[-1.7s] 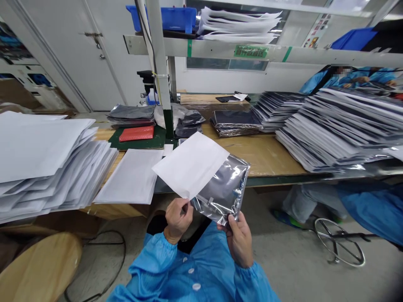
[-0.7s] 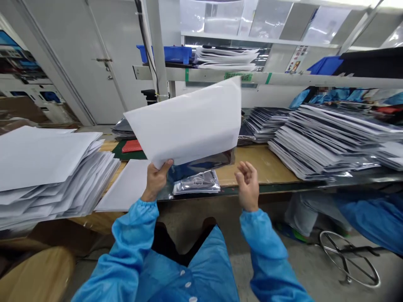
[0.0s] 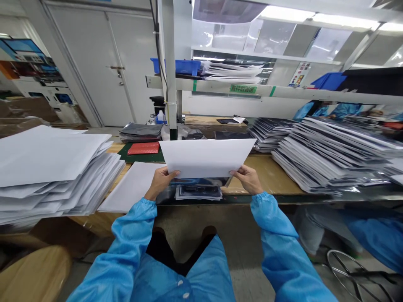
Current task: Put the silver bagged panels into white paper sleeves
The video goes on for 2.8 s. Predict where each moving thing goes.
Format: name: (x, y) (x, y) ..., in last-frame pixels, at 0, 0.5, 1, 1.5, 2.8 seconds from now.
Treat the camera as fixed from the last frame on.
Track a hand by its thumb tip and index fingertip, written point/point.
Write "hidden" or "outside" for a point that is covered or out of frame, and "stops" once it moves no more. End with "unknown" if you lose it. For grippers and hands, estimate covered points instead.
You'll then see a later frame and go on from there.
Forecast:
white paper sleeve: (207, 158) (211, 157) (208, 180) (201, 176) (203, 178)
left hand: (181, 172)/(179, 170) (183, 170)/(181, 167) (185, 184)/(182, 181) (180, 178)/(178, 185) (182, 184)/(184, 185)
right hand: (230, 172)/(229, 167) (235, 173)/(236, 170) (223, 186)/(226, 184) (228, 183)/(228, 186) (227, 185)/(229, 190)

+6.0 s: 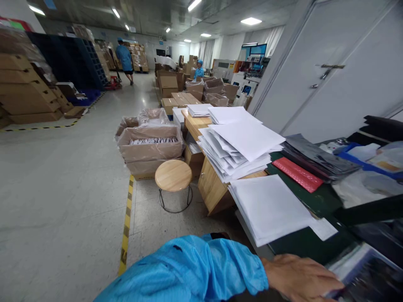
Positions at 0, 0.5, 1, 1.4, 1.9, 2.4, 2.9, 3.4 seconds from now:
silver bagged panel: (375, 279) outside outside hidden hidden outside outside outside
white paper sleeve: hidden (343, 267) (343, 267) outside (357, 291) outside outside outside
left hand: outside/(349, 293) outside/(344, 293) (336, 299)/outside (339, 266)/(346, 272) outside outside outside outside

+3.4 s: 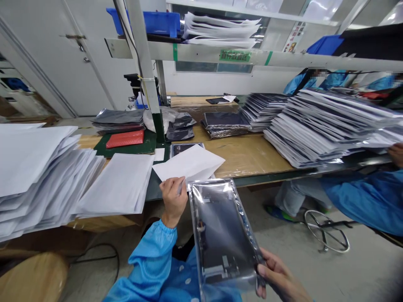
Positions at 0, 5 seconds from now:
silver bagged panel: (224, 235) (194, 173)
white paper sleeve: (190, 165) (181, 151)
right hand: (256, 265)/(242, 253) (221, 155)/(223, 158)

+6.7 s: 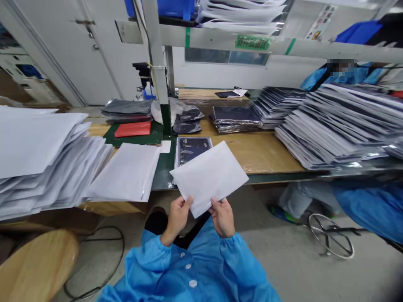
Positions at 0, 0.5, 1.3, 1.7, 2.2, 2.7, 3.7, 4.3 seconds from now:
white paper sleeve: (210, 178) (212, 181) (222, 206) (225, 228) (243, 204) (205, 183) (127, 170) (129, 171)
left hand: (194, 196)/(195, 196) (174, 193)/(181, 188) (198, 211)/(204, 203) (195, 204)/(201, 203) (206, 214)/(209, 209) (181, 199)/(191, 197) (118, 183)/(114, 177) (103, 186)/(102, 185)
right hand: (213, 197)/(212, 194) (222, 207)/(218, 205) (256, 224)/(244, 227) (243, 216)/(242, 223) (268, 210)/(261, 215) (230, 212)/(228, 224) (206, 224)/(203, 217) (189, 231)/(186, 226)

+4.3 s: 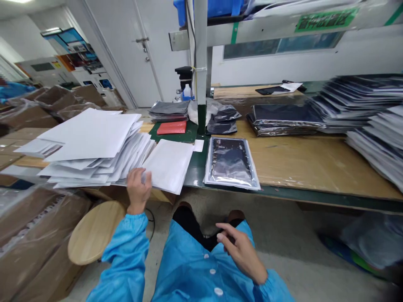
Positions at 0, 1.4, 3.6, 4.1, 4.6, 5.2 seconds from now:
white paper sleeve: (166, 165) (155, 166) hidden hidden hidden (157, 168)
silver bagged panel: (230, 161) (230, 161) (269, 167) (284, 188) (284, 196) (299, 214)
white paper sleeve: hidden hidden (235, 150) (224, 152) (214, 153) (227, 163)
left hand: (147, 175)/(146, 174) (146, 180)/(142, 181) unknown
right hand: (218, 234)/(213, 227) (168, 187)/(171, 175) (294, 200)/(285, 195) (297, 217)/(293, 215) (296, 225)/(292, 225) (308, 262)/(297, 258)

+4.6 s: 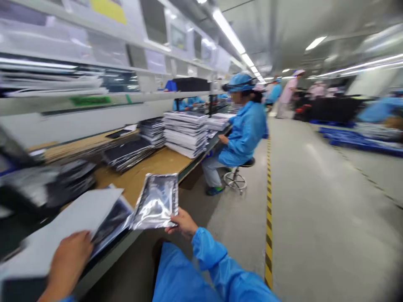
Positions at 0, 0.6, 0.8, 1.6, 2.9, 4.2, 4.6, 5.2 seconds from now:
silver bagged panel: (156, 201) (160, 206) (160, 237) (137, 241) (114, 216) (102, 223) (111, 235) hidden
white paper sleeve: (63, 228) (95, 221) (93, 222) (100, 222) (60, 193) (87, 197) (103, 213) (100, 228)
left hand: (91, 235)/(91, 242) (81, 244)/(89, 230) (87, 236)/(94, 232) (82, 277)/(83, 275) (29, 252)/(43, 244) (50, 238)/(51, 235) (75, 248)/(75, 250) (70, 268)/(76, 268)
right hand: (167, 213)/(170, 213) (174, 228)/(176, 231) (182, 252)/(184, 259) (150, 261)/(152, 268) (134, 215)/(139, 208) (127, 188)/(129, 184) (132, 207)/(134, 202) (138, 215)/(141, 211)

